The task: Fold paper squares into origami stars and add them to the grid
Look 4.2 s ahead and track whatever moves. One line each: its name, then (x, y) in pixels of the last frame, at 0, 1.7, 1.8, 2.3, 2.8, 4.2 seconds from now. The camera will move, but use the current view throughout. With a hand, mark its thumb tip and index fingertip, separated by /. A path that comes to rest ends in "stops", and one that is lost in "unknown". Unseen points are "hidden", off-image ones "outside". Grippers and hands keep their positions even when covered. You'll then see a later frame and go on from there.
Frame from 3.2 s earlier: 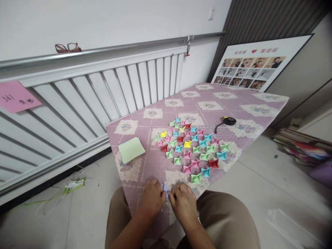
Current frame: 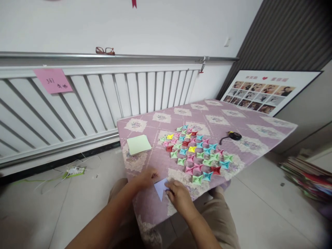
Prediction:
lavender origami paper: (162, 188) (171, 188) (170, 192) (163, 195) (161, 191) (161, 195)
left hand: (155, 179)/(159, 179) (164, 188)/(164, 185) (166, 192)/(165, 192) (160, 198)/(161, 189) (158, 206)/(163, 197) (156, 187)/(156, 190)
right hand: (170, 190)/(165, 185) (169, 188)/(173, 198) (168, 191)/(172, 201) (164, 192)/(169, 199) (163, 188)/(162, 192) (165, 191)/(164, 191)

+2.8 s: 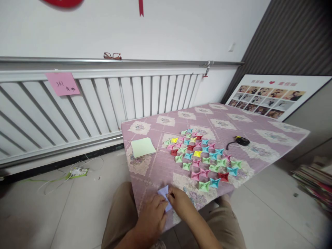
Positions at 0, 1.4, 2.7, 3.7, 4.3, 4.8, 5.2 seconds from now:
lavender origami paper: (165, 197) (166, 201) (165, 203) (165, 203) (166, 201) (164, 204) (163, 201)
left hand: (163, 214)/(168, 204) (160, 192)/(161, 196) (159, 197)/(159, 197) (160, 202)/(164, 196) (161, 206)/(167, 197) (160, 205)/(164, 199) (158, 211)/(162, 198)
right hand: (168, 195)/(167, 198) (170, 197)/(168, 198) (167, 200)/(163, 198) (171, 210)/(163, 202) (174, 216)/(164, 209) (171, 209)/(163, 197) (166, 215)/(162, 201)

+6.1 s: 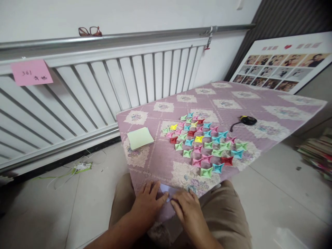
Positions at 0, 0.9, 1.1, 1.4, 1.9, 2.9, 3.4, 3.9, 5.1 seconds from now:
lavender origami paper: (167, 192) (165, 191) (165, 192) (166, 191) (166, 192) (164, 194) (164, 201) (172, 233) (170, 248)
left hand: (157, 205)/(167, 193) (161, 208)/(167, 194) (160, 208)/(167, 194) (159, 209)/(167, 194) (158, 208)/(167, 195) (156, 197)/(151, 179) (166, 206)/(165, 206) (170, 229)/(166, 232) (168, 245)/(166, 240)
right hand: (173, 199)/(171, 197) (160, 180)/(168, 180) (162, 184)/(168, 181) (165, 183)/(171, 182) (168, 186)/(175, 186) (172, 194)/(174, 196) (170, 206)/(176, 212) (173, 222)/(175, 226) outside/(172, 242)

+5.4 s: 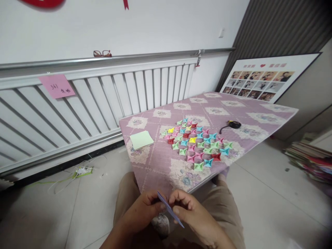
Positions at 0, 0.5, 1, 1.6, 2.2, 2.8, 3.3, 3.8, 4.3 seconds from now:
lavender origami paper: (170, 210) (171, 212) (171, 207) (171, 213) (177, 223) (178, 222) (174, 217) (172, 207) (172, 200)
left hand: (168, 206)/(167, 207) (170, 208)/(168, 210) (168, 208)/(168, 200) (166, 211)/(171, 192) (171, 222)/(182, 204) (180, 230)/(176, 227) (173, 221)/(172, 220) (171, 212)/(168, 208) (175, 209)/(172, 188)
right hand: (171, 208)/(171, 205) (171, 207)/(172, 207) (170, 199)/(173, 204) (171, 213)/(170, 216) (174, 224)/(177, 226) (182, 224)/(182, 226) (182, 226)/(172, 226) (173, 212)/(174, 216) (175, 209)/(174, 211)

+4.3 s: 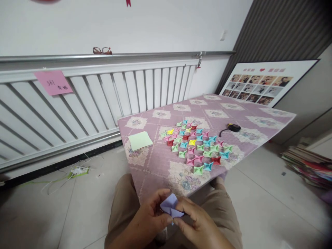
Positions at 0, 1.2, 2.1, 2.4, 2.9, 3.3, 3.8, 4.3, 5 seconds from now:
left hand: (175, 218)/(172, 194) (178, 214)/(180, 221) (177, 213)/(178, 219) (176, 211)/(177, 217) (174, 209)/(175, 220) (173, 206)/(174, 215) (174, 208)/(174, 214) (175, 209)/(175, 218) (175, 217)/(174, 208)
right hand: (174, 217)/(173, 219) (174, 200)/(178, 209) (174, 197)/(180, 204) (174, 196)/(174, 197) (175, 194)/(174, 200) (175, 196)/(178, 200) (175, 195)/(178, 206) (174, 194)/(179, 204) (174, 194)/(176, 203)

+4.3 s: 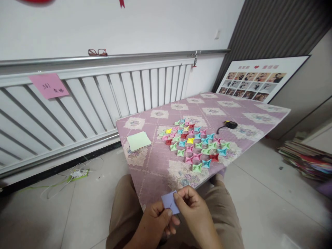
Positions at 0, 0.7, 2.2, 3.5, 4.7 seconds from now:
left hand: (174, 207)/(175, 216) (174, 214)/(174, 206) (173, 211)/(173, 214) (168, 207)/(168, 210) (163, 201)/(159, 210)
right hand: (173, 192)/(178, 201) (172, 192)/(175, 201) (173, 189)/(175, 199) (171, 196)/(175, 208) (171, 200)/(173, 206)

